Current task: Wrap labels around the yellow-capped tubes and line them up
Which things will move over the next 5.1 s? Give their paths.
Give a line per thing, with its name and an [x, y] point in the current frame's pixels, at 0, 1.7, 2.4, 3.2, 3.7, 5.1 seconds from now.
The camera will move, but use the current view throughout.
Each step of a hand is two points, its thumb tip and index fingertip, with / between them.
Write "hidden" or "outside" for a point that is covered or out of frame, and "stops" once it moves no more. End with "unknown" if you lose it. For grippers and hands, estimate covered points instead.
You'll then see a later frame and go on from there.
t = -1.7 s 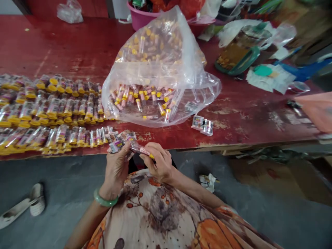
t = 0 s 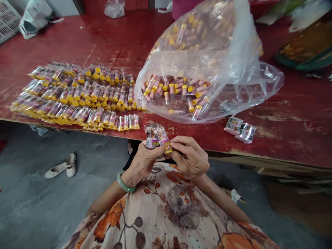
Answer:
stack of printed label sleeves: [151, 138] [33, 107] [141, 122] [151, 133] [151, 133] [150, 136]
yellow-capped tube: hidden hidden [179, 116] [161, 126] [172, 136] [182, 150]
left hand: [167, 148]/[164, 142] [59, 101]/[57, 110] [149, 122]/[151, 124] [158, 134]/[160, 132] [162, 134]/[159, 130] [161, 132]/[157, 130]
right hand: [172, 150]/[169, 145] [175, 116]/[174, 117] [183, 116]/[177, 106] [156, 132]/[156, 125] [164, 142]/[169, 132] [185, 153]/[187, 147]

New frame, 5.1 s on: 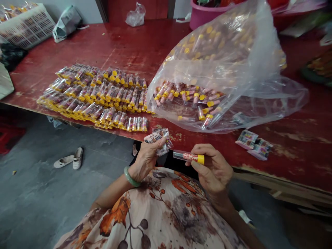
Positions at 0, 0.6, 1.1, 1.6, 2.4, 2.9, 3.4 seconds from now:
stack of printed label sleeves: [157, 139] [161, 143] [160, 141] [155, 141] [156, 143] [160, 146] [161, 148]
yellow-capped tube: [189, 157] [178, 157] [179, 157] [189, 155] [172, 148] [174, 146] [176, 146]
left hand: [169, 136]/[165, 133] [171, 142]/[170, 141] [175, 144]/[166, 147] [167, 139]/[160, 145] [170, 143]/[167, 147] [174, 148]/[171, 152] [176, 150]/[171, 155]
right hand: [192, 160]/[195, 155] [177, 148]/[178, 151] [179, 148]/[180, 151] [194, 155]/[193, 151] [175, 161]/[174, 152] [181, 156]/[178, 152] [181, 155]/[178, 156]

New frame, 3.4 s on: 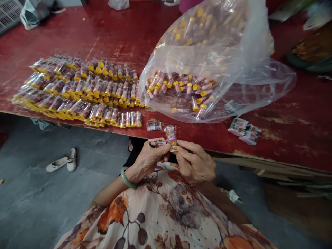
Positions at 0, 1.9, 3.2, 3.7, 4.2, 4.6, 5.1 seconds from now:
stack of printed label sleeves: [157, 143] hidden [144, 127] [146, 128] [144, 127] [142, 130] [142, 132]
yellow-capped tube: hidden hidden [163, 139] [165, 140] [171, 142] [170, 142] [163, 140]
right hand: [178, 149]/[175, 150] [163, 150]/[161, 153] [155, 135]/[159, 138] [155, 134]/[158, 136] [174, 144]/[171, 140] [171, 146]/[168, 138] [162, 148]/[155, 144]

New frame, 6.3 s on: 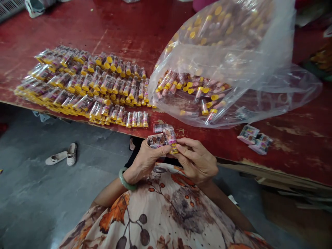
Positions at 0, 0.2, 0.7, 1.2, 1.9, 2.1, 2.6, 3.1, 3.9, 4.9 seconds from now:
stack of printed label sleeves: [156, 140] [155, 141] [132, 137] [79, 108] [101, 132] [108, 140] [145, 135] [158, 130] [187, 129] [182, 133]
yellow-capped tube: [172, 140] [170, 141] [145, 133] [95, 108] hidden hidden hidden hidden hidden hidden
yellow-capped tube: hidden hidden hidden hidden hidden hidden [202, 91] [176, 143] [219, 150] [196, 133]
left hand: [173, 146]/[170, 141] [171, 146]/[168, 141] [145, 138]/[146, 138] [87, 110]/[84, 114] unknown
right hand: [176, 152]/[175, 147] [175, 153]/[174, 146] [160, 148]/[154, 141] [102, 107]/[104, 105] [112, 115]/[110, 115] [178, 100]/[175, 103] [194, 97]/[198, 90] [174, 137]/[175, 133] [217, 155]/[232, 152] [203, 146]/[205, 137]

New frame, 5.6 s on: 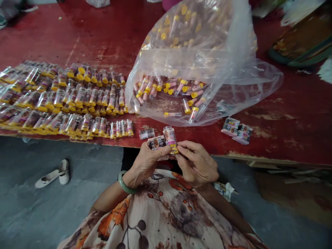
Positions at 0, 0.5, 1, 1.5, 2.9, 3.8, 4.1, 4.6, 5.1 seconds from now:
stack of printed label sleeves: [157, 143] [96, 143] [119, 143] [140, 142] [147, 140] [145, 141] [145, 142] [145, 142] [151, 149]
yellow-capped tube: [171, 140] [109, 134] hidden hidden hidden hidden hidden hidden hidden
yellow-capped tube: [172, 114] [172, 114] [172, 114] [179, 114] [180, 154] [179, 160] [174, 157] [168, 152] [165, 146]
left hand: [171, 146]/[169, 142] [113, 138]/[113, 139] unknown
right hand: [178, 152]/[175, 147] [168, 153]/[167, 152] [176, 117]/[173, 119] [177, 116]/[177, 112] [181, 157]/[180, 153] [180, 163]/[180, 158] [174, 163]/[175, 159] [167, 165]/[163, 165] [171, 157]/[172, 148]

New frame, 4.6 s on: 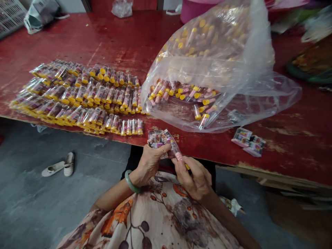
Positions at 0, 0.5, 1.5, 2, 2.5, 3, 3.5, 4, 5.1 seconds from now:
stack of printed label sleeves: [157, 140] [163, 147] [129, 139] [101, 126] [153, 138] [158, 142] [160, 146] [160, 145] [155, 144]
yellow-capped tube: [177, 154] [176, 147] [139, 130] hidden hidden hidden hidden hidden hidden
yellow-capped tube: [203, 121] [203, 121] [203, 121] [205, 122] [207, 130] [179, 158] [175, 162] [182, 166] [173, 155]
left hand: [172, 143]/[169, 147] [178, 151]/[175, 148] [143, 138]/[140, 140] [114, 120]/[114, 124] [162, 139]/[160, 135] [168, 143]/[166, 142] [173, 146]/[170, 143] [169, 143]/[168, 143] [166, 141]/[164, 142]
right hand: [176, 166]/[174, 164] [182, 158]/[184, 148] [169, 158]/[168, 154] [207, 118]/[205, 119] [203, 126]/[205, 120] [173, 145]/[174, 151] [172, 152]/[173, 156] [176, 153]/[180, 158] [171, 164]/[177, 161]

